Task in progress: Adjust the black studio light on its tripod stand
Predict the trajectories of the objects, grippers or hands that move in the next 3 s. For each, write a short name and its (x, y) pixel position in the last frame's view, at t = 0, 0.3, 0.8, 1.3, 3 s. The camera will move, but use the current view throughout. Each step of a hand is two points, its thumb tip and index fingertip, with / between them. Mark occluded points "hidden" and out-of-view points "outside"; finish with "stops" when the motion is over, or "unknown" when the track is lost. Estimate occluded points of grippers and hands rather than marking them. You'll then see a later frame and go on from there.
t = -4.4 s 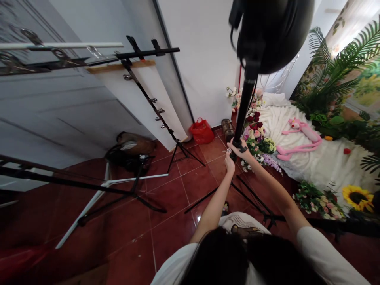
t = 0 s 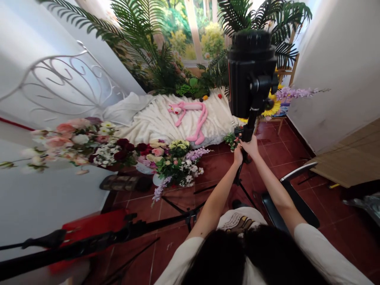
black cylindrical studio light on tripod stand: (251, 127) (251, 117) (252, 120) (251, 120) (241, 158)
right hand: (236, 137)/(238, 137) (236, 124)/(239, 126) (244, 162)/(251, 160) (249, 155)/(251, 165) (146, 209)/(154, 207)

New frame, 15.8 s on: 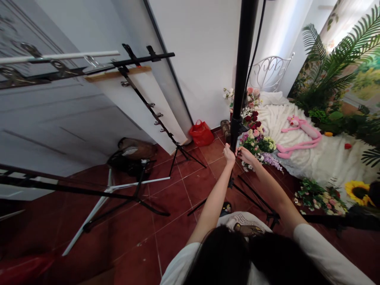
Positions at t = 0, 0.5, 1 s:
black studio light with round reflector on tripod stand: (236, 123) (237, 122) (236, 131)
right hand: (238, 151)/(240, 149) (227, 130)/(231, 122) (223, 140)/(228, 136)

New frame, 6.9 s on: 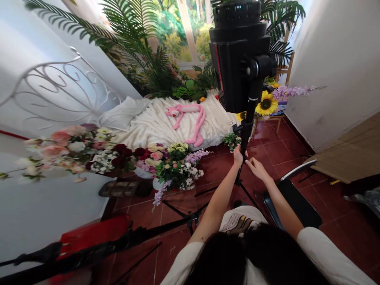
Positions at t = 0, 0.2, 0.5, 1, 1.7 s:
left hand: (238, 144)/(244, 152) (238, 144)/(244, 152) (238, 144)/(244, 152) (238, 143)/(243, 153) (206, 182)/(212, 187)
right hand: (245, 161)/(250, 165) (246, 160)/(250, 166) (243, 164)/(249, 169) (246, 162)/(252, 166) (230, 170)/(236, 170)

